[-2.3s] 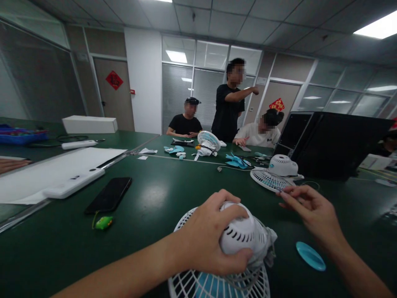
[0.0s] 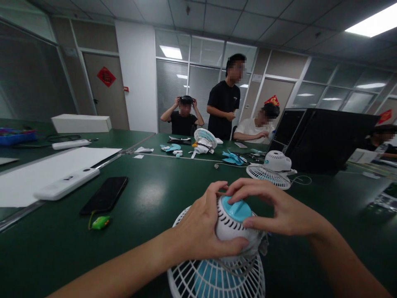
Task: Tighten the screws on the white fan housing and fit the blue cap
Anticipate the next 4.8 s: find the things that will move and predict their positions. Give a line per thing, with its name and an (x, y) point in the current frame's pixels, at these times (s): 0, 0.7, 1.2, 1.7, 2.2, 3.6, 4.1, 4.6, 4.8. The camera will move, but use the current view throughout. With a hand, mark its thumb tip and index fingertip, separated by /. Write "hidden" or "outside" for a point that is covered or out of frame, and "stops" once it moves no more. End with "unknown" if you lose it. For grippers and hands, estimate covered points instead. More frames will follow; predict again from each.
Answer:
left hand: (246, 246)/(227, 183) (244, 246)/(231, 186) (251, 258)/(241, 198) (243, 219)/(241, 208) (234, 206)/(243, 211) (237, 212)/(250, 192) (246, 223)/(248, 202) (245, 220)/(250, 198) (242, 215)/(252, 198)
right hand: (241, 224)/(229, 204) (239, 218)/(228, 200) (244, 232)/(234, 209) (247, 213)/(233, 205) (264, 239)/(234, 191) (247, 256)/(228, 198) stops

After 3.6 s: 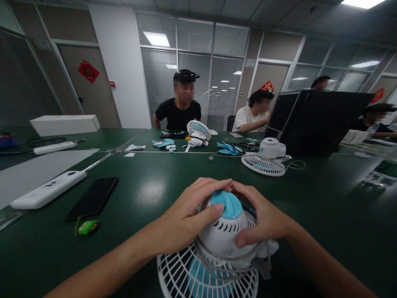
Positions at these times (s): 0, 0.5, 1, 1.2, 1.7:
left hand: (225, 206)/(239, 183) (235, 217)/(237, 194) (234, 214)/(240, 189) (230, 209)/(241, 190) (212, 188)/(225, 174)
right hand: (237, 251)/(217, 191) (236, 253)/(216, 195) (238, 251)/(216, 193) (239, 251)/(216, 192) (239, 243)/(215, 189)

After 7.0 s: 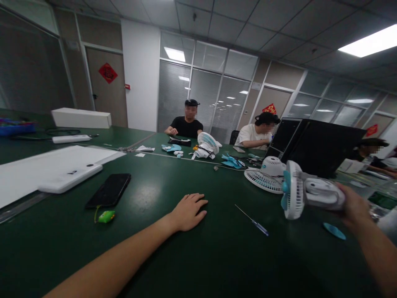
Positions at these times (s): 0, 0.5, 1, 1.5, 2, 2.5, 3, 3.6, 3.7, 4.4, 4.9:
white desk fan with blue blades: (307, 192) (300, 191) (296, 193) (297, 189) (268, 219) (221, 241) stops
round blue cap: (334, 231) (334, 231) (334, 231) (334, 231) (334, 231) (334, 231) hidden hidden hidden (278, 225) (285, 222)
tiny metal screw: hidden hidden hidden hidden hidden hidden (294, 220) (276, 226) (273, 227) hidden hidden
right hand: (329, 185)/(329, 183) (326, 199)/(312, 189) (320, 199)/(308, 189) (323, 199)/(307, 189) (287, 183)/(277, 168) (242, 203)/(230, 182) (312, 215)/(308, 210) (283, 231)/(273, 217) (281, 234)/(270, 219) (269, 229)/(261, 217) (269, 218)/(267, 214)

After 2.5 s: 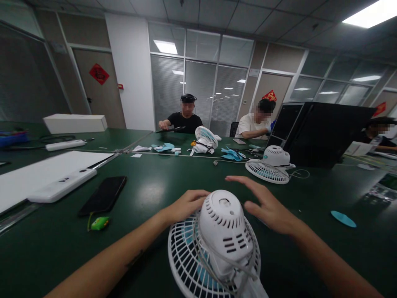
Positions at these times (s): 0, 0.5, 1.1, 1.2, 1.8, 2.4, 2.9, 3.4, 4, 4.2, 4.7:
round blue cap: (343, 219) hidden hidden hidden (282, 218) (287, 216) stops
tiny metal screw: hidden (299, 210) (280, 218) (277, 220) hidden hidden (229, 201) (241, 212) (242, 212) (243, 212) hidden
left hand: (212, 199)/(217, 200) (211, 202)/(219, 201) (211, 202)/(219, 200) (211, 201)/(219, 200) (211, 203)/(218, 202) (211, 196)/(218, 200) (239, 234)/(236, 201) (241, 235)/(233, 193) (241, 235)/(235, 193) (240, 235)/(234, 192) (236, 232)/(236, 187)
right hand: (239, 200)/(227, 177) (318, 204)/(314, 199) (288, 223)/(276, 209) (285, 226)/(273, 211) (272, 222)/(264, 210) (272, 212)/(269, 208) (228, 200)/(228, 200) (240, 213)/(241, 213) (245, 211)/(245, 218) (249, 212)/(243, 217) (254, 198)/(263, 203)

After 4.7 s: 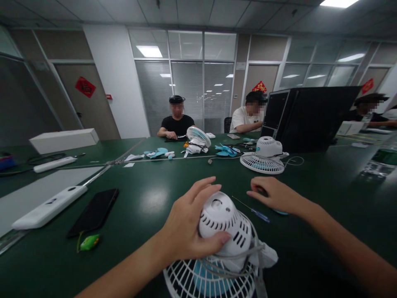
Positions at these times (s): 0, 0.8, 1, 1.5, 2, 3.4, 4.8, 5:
purple-handled screwdriver: (255, 212) (258, 181) (255, 145) (239, 161) (234, 172) hidden (252, 200) (246, 207)
left hand: (225, 234)/(221, 187) (222, 235)/(230, 211) (223, 236)/(230, 212) (224, 238)/(229, 212) (227, 239)/(231, 213) (229, 242)/(232, 218) stops
right hand: (247, 193)/(256, 198) (251, 181)/(257, 182) (270, 129)/(262, 136) (247, 130)/(230, 145) (233, 155)/(223, 161) (231, 170)/(236, 155) (248, 195)/(260, 204) (246, 206)/(256, 214)

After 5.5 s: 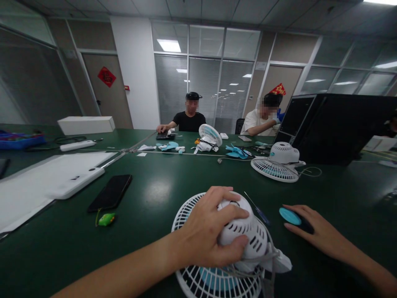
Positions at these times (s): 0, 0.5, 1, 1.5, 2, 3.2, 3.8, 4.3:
round blue cap: (290, 216) (262, 187) (228, 198) (235, 202) (231, 195) (234, 200) (243, 209) (239, 210)
left hand: (246, 241)/(251, 218) (237, 215)/(235, 174) (234, 197)/(237, 193) (234, 197)/(234, 198) (236, 192)/(240, 192) (238, 193)/(238, 196) (244, 197)/(238, 200) (248, 206)/(249, 207)
right hand: (286, 222)/(282, 206) (264, 198)/(259, 173) (243, 228)/(227, 185) (237, 226)/(226, 193) (241, 231)/(229, 195) (242, 231)/(230, 196) (247, 233)/(231, 196) (249, 237)/(231, 198)

